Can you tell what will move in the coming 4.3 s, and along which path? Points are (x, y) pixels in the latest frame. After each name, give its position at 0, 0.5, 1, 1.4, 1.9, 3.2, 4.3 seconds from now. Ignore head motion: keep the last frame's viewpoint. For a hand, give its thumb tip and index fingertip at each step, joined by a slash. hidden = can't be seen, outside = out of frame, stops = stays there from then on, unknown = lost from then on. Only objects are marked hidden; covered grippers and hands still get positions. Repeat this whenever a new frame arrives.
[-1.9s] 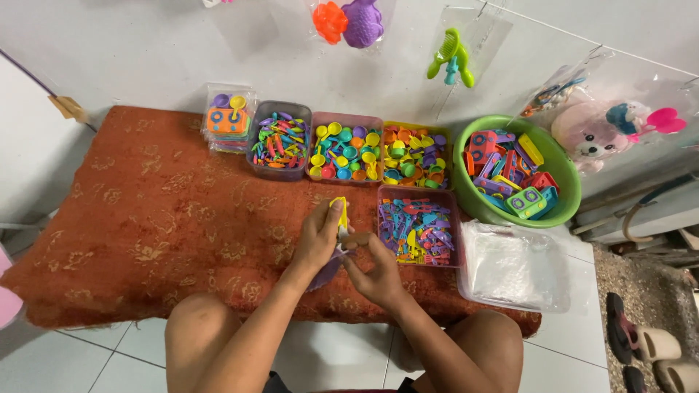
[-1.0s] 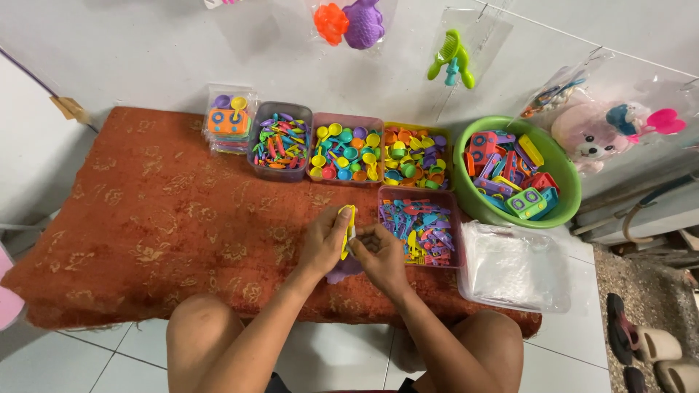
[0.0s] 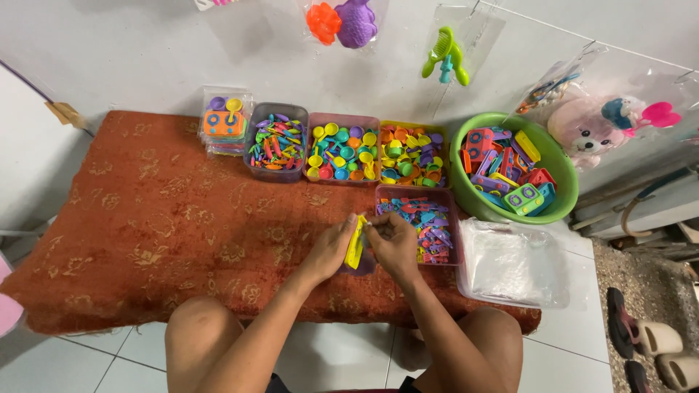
yellow toy stove with blue burners: (356, 242) (362, 246) (358, 243) (352, 244) (351, 245) (332, 236) (329, 260)
purple and white wiping cloth: (365, 259) (357, 257) (365, 258) (362, 230) (365, 246) (342, 243) (344, 285)
left hand: (353, 215)/(366, 240) (377, 259)/(372, 215) (358, 230)/(364, 228) (348, 212)/(356, 229) (351, 208)/(361, 229) (324, 234)/(342, 218) (347, 267)/(316, 234)
right hand: (369, 227)/(370, 224) (368, 232)/(370, 228) (367, 230)/(369, 227) (360, 236)/(363, 227) (357, 231)/(362, 229) (345, 256)/(345, 228) (362, 294)/(342, 261)

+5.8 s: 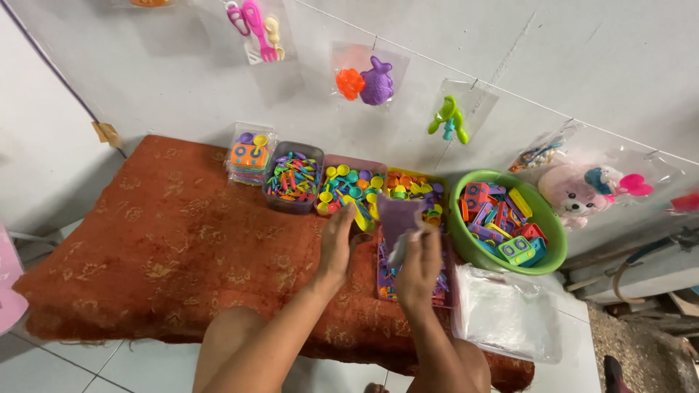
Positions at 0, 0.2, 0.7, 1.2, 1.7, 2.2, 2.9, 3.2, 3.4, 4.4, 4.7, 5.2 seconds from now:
yellow toy stove with blue burners: (355, 214) (354, 213) (350, 210) (352, 243) (365, 241) (351, 231) (344, 224) (340, 224) (341, 218) (347, 225) (359, 240) (357, 235)
purple and white wiping cloth: (399, 224) (355, 225) (364, 230) (364, 226) (374, 230) (373, 232) (368, 234) (352, 236) (348, 237) (346, 246) (367, 239) (384, 228)
left hand: (343, 198)/(354, 200) (350, 203)/(355, 202) (351, 218)/(354, 192) (343, 210)/(371, 209) (356, 218)/(378, 230) (332, 204)/(364, 210) (313, 207)/(344, 201) (314, 204)/(340, 204) (316, 208)/(343, 202) (333, 217)/(349, 210) (359, 224)/(371, 208) (342, 218)/(359, 212)
right hand: (408, 222)/(412, 210) (354, 242)/(367, 209) (375, 244)/(366, 218) (375, 242)/(363, 216) (385, 240)/(376, 214) (385, 239)/(376, 213) (380, 241)/(370, 217) (358, 251)/(354, 225) (353, 253)/(348, 226) (357, 255)/(347, 235) (380, 244)/(368, 227) (395, 232)/(380, 217)

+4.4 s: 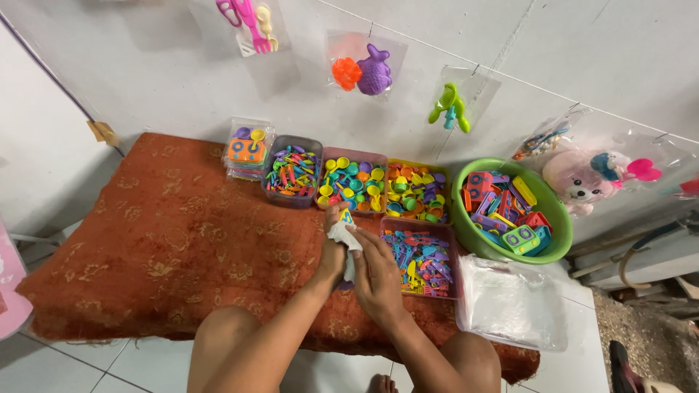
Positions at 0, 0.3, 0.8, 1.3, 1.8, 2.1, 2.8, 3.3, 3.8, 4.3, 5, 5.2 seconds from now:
yellow toy stove with blue burners: (346, 218) (359, 234) (357, 228) (351, 241) (354, 235) (343, 223) (337, 217) (339, 235) (329, 220) (350, 226) (342, 223) (350, 232)
purple and white wiping cloth: (345, 240) (367, 233) (383, 221) (358, 226) (368, 224) (361, 226) (343, 233) (350, 231) (345, 227) (362, 239) (362, 228) (373, 229)
left hand: (332, 210)/(348, 203) (359, 217)/(371, 200) (341, 212)/(358, 204) (346, 210)/(361, 205) (340, 213)/(367, 216) (316, 205)/(348, 192) (310, 206)/(338, 197) (327, 208)/(349, 206) (305, 200)/(331, 195) (341, 209)/(354, 196) (317, 205)/(345, 198) (328, 207)/(363, 206)
right hand: (356, 249)/(345, 229) (380, 237)/(367, 221) (395, 225)/(379, 210) (363, 241)/(354, 216) (376, 231)/(370, 206) (369, 236)/(364, 210) (349, 248)/(340, 223) (355, 238)/(345, 216) (355, 243)/(345, 221) (375, 234)/(359, 253) (376, 231)/(362, 240) (386, 230)/(375, 233)

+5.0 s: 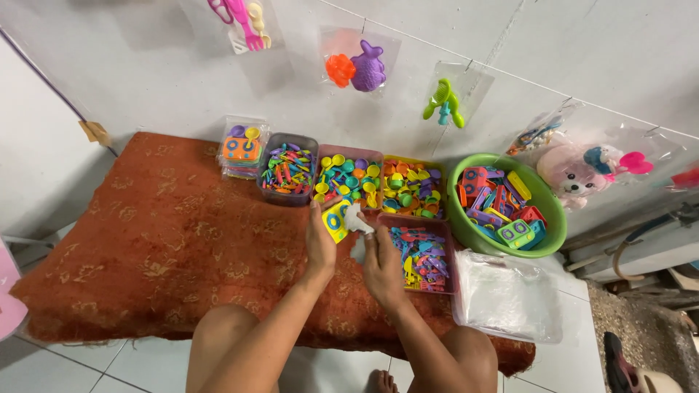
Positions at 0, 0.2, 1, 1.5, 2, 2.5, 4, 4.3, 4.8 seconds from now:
yellow toy stove with blue burners: (337, 221) (346, 230) hidden hidden hidden (338, 219) (354, 234) (359, 237) (345, 234)
purple and white wiping cloth: (357, 225) (369, 226) (334, 232) (330, 235) (330, 235) (354, 231) (370, 228) (374, 224) (351, 221)
left hand: (312, 203)/(340, 195) (323, 205)/(358, 203) (351, 213)/(339, 195) (327, 197)/(339, 211) (332, 196)/(345, 206) (343, 225)/(351, 196) (368, 246)/(360, 210) (369, 256)/(354, 206) (362, 240)/(362, 246)
right hand: (371, 228)/(358, 238) (382, 227)/(370, 230) (352, 245)/(338, 236) (347, 245)/(335, 218) (349, 248)/(339, 222) (367, 240)/(355, 214) (384, 231)/(374, 219) (380, 226)/(367, 224) (366, 236)/(354, 209)

